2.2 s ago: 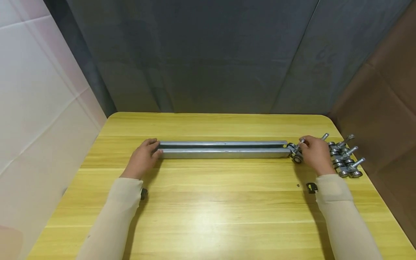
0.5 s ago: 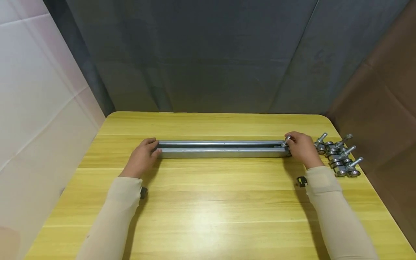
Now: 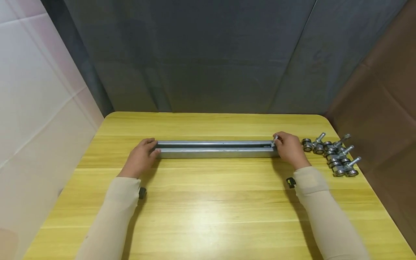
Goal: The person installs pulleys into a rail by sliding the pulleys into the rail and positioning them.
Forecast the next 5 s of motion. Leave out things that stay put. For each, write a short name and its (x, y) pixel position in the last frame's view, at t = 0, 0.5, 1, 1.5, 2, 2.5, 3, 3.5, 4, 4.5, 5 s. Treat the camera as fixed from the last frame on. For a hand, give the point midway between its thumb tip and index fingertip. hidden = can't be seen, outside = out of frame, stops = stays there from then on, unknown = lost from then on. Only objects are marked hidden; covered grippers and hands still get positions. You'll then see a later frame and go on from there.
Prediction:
four-wheel steel pulley with bolt: (274, 144) (259, 144) (246, 144) (230, 144) (220, 144) (222, 143) (222, 143) (222, 143) (222, 143) (222, 144) (216, 143)
right hand: (264, 137) (249, 139) (236, 141) (220, 142) (211, 143) (241, 134) (261, 144) stops

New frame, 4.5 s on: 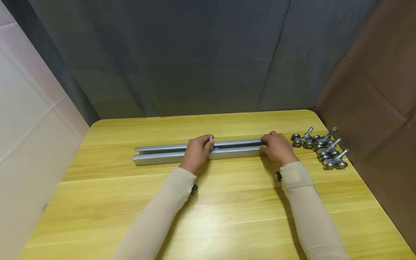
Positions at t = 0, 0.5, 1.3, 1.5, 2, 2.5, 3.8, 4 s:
four-wheel steel pulley with bolt: (211, 145) (206, 145) (179, 147) (172, 147) (162, 148) (155, 149) stops
left hand: (205, 141) (199, 142) (171, 141) (165, 141) (155, 142) (146, 143) (141, 152) (141, 153)

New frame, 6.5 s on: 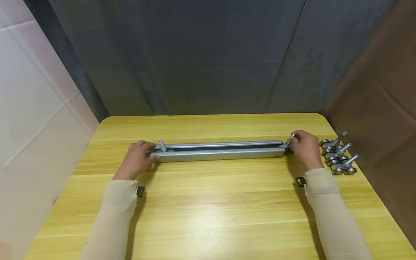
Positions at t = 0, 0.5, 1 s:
four-wheel steel pulley with bolt: (289, 144) (282, 144) (274, 143)
right hand: (282, 136) (274, 138) (264, 138)

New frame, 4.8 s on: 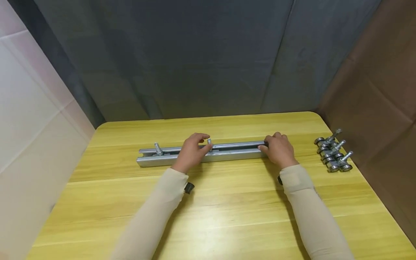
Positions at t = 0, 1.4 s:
four-wheel steel pulley with bolt: (210, 147) (191, 148)
left hand: (202, 141) (183, 141)

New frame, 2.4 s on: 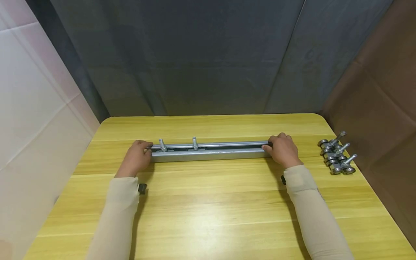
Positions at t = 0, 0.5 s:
right hand: (256, 145) (278, 135)

